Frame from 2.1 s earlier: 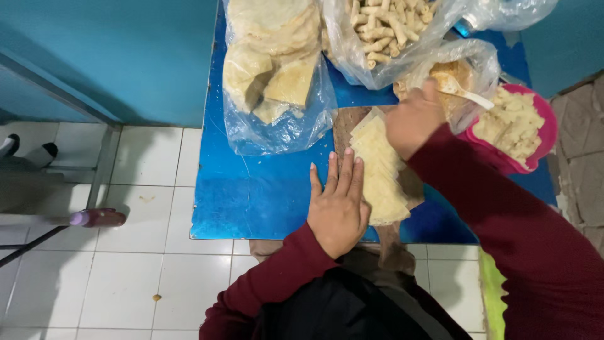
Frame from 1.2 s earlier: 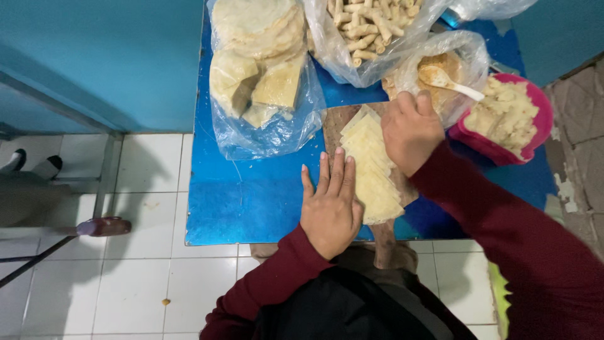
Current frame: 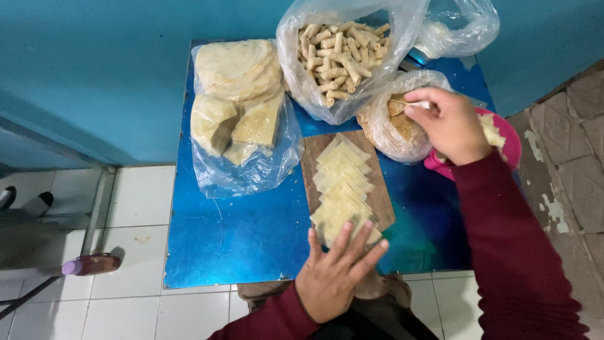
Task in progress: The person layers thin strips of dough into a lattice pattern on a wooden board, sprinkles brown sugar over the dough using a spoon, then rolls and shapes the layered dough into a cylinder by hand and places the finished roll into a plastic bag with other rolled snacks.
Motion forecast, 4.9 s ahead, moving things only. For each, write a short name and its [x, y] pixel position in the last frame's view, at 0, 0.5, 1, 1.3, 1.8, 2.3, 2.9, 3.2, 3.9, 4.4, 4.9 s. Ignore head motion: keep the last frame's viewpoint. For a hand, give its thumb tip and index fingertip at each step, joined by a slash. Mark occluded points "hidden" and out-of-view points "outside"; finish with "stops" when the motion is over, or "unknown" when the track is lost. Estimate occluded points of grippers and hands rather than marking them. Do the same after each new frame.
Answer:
white plastic spoon: [415, 104] [418, 110] [410, 165] [381, 218] [371, 243] [414, 130] [401, 136] stops
thin dough wrapper: [345, 225] [345, 225] [345, 225] [345, 225] [345, 225] [336, 238] [340, 235] [343, 234] [336, 235] [342, 232] [337, 202]
left hand: [355, 271]/[384, 241] [354, 267]/[374, 231] [320, 245]/[313, 231] [330, 244]/[315, 238] [331, 246]/[320, 248] [333, 245]/[323, 248] [343, 244]/[341, 227] [343, 241]/[342, 219] [340, 250]/[342, 235] [342, 234]/[337, 229] [342, 233]/[340, 218]
right hand: [409, 110]/[410, 100] [433, 100]/[423, 103] [442, 165]/[428, 168] [412, 216]/[397, 215] [407, 263]/[391, 258] [416, 152]/[414, 133] [367, 243]/[370, 237] [364, 242]/[373, 226] [360, 250]/[352, 234] [357, 235]/[362, 231] [353, 232]/[351, 222]

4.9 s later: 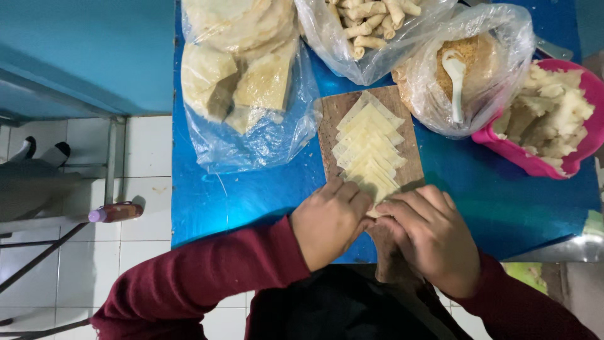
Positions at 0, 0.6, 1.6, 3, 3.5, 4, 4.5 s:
white plastic spoon: [457, 83] [457, 83] [457, 83] [456, 78] [474, 81] [475, 66] [479, 65]
wooden cutting board: [371, 161] [371, 161] [371, 161] [365, 143] [373, 144] stops
thin dough wrapper: [373, 207] [380, 196] [376, 185] hidden hidden hidden hidden
left hand: [368, 221]/[366, 202] [370, 205]/[374, 194] [370, 195]/[365, 189] [350, 180]/[354, 164] [352, 172]/[342, 162] [359, 164]/[345, 153] [351, 177]/[338, 165]
right hand: [384, 222]/[381, 210] [394, 208]/[386, 197] [395, 208]/[383, 187] [442, 100]/[469, 91] [496, 91]/[495, 78] [473, 72]/[473, 58] [488, 55]/[483, 54]

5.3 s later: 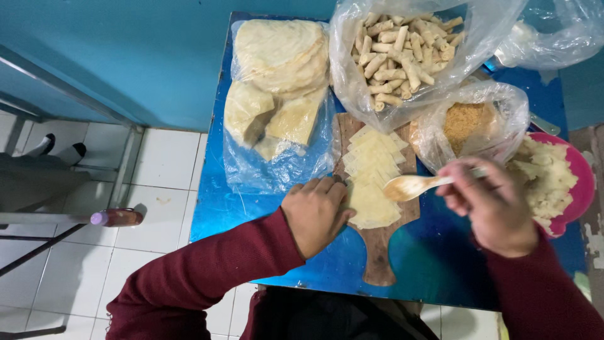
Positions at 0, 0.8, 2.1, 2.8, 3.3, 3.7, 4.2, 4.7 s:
white plastic spoon: [429, 182] [400, 209] [465, 143] stops
thin dough wrapper: [374, 208] [374, 208] [371, 207] [370, 206] [372, 204] [368, 202] [368, 199] [363, 200]
left hand: [353, 214]/[341, 195] [348, 212]/[338, 197] [363, 215]/[371, 203] [355, 218]/[367, 211] [357, 218]/[365, 212] [364, 226]/[365, 209] [368, 205]/[363, 198] [364, 208]/[365, 199]
right hand: [460, 170]/[447, 175] [422, 228]/[419, 229] [388, 223]/[393, 208] [403, 220]/[393, 209] [413, 213]/[396, 193] [383, 223]/[382, 210] [380, 208]/[384, 207] [379, 216]/[376, 202]

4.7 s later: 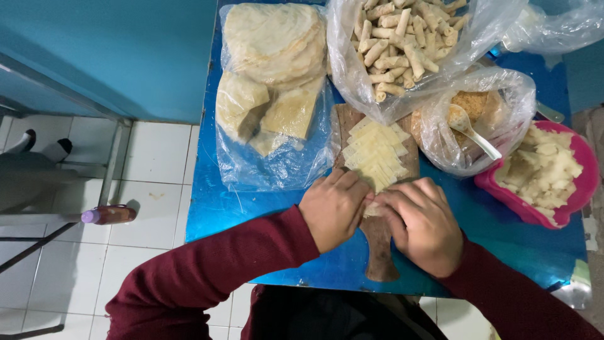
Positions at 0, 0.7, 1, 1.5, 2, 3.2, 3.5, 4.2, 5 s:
white plastic spoon: [473, 132] [473, 132] [473, 132] [473, 132] [473, 132] [473, 132] [469, 141] [485, 123] [489, 136]
thin dough wrapper: [373, 201] [374, 197] [374, 196] [373, 192] [372, 185] hidden hidden hidden hidden
left hand: [368, 204]/[368, 195] [365, 201]/[367, 192] [366, 200]/[370, 187] [362, 198]/[366, 186] [355, 195]/[363, 181] [351, 196]/[345, 180] [349, 199]/[342, 184] [351, 199]/[342, 186] [350, 203]/[348, 188]
right hand: [383, 212]/[381, 198] [379, 202]/[384, 188] [382, 200]/[383, 193] [384, 201]/[380, 191] [381, 192]/[380, 183] [452, 79]/[467, 48] [473, 146]/[493, 138] [497, 121]/[498, 124] [521, 140]/[520, 141]

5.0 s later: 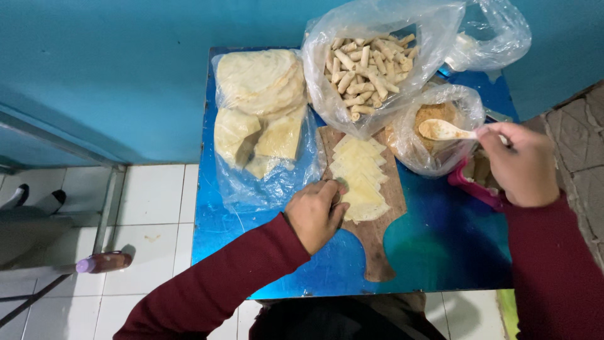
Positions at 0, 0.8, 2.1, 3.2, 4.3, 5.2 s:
white plastic spoon: [457, 133] [461, 134] [455, 143] [441, 143] stops
left hand: [344, 205]/[340, 192] [346, 206]/[338, 204] [357, 209]/[356, 195] [360, 208]/[365, 191] [362, 200]/[359, 189] [354, 200]/[359, 192]
right hand: [484, 132]/[483, 135] [485, 135]/[489, 136] [466, 157]/[471, 150] [383, 204]/[381, 194] [377, 202]/[381, 193] [375, 200]/[372, 195]

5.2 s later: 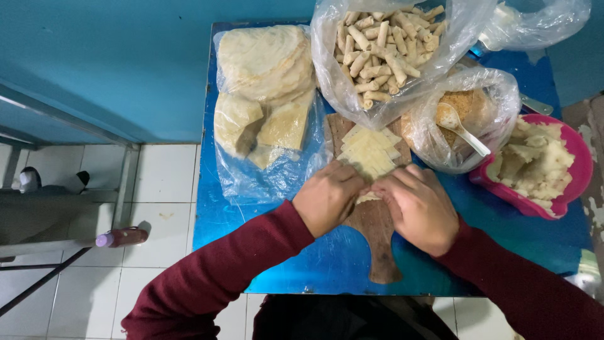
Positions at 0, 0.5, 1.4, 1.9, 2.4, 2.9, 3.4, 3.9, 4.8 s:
white plastic spoon: [462, 131] [462, 131] [462, 131] [462, 131] [464, 136] [465, 119] [486, 124] [400, 179] [413, 174]
thin dough wrapper: [368, 189] [370, 181] [381, 165] hidden hidden hidden hidden hidden hidden
left hand: [357, 195]/[362, 187] [360, 191]/[356, 184] [355, 195]/[350, 170] [351, 195]/[347, 174] [351, 193]/[348, 175] [352, 190]/[347, 171] [350, 192]/[340, 180] [347, 194]/[340, 189] [352, 195]/[346, 185]
right hand: [381, 196]/[378, 190] [380, 189]/[377, 183] [373, 169]/[379, 159] [436, 70]/[480, 16] [470, 150]/[481, 139] [471, 116]/[469, 113] [522, 117]/[513, 117] [424, 178]/[417, 172] [444, 176]/[435, 170]

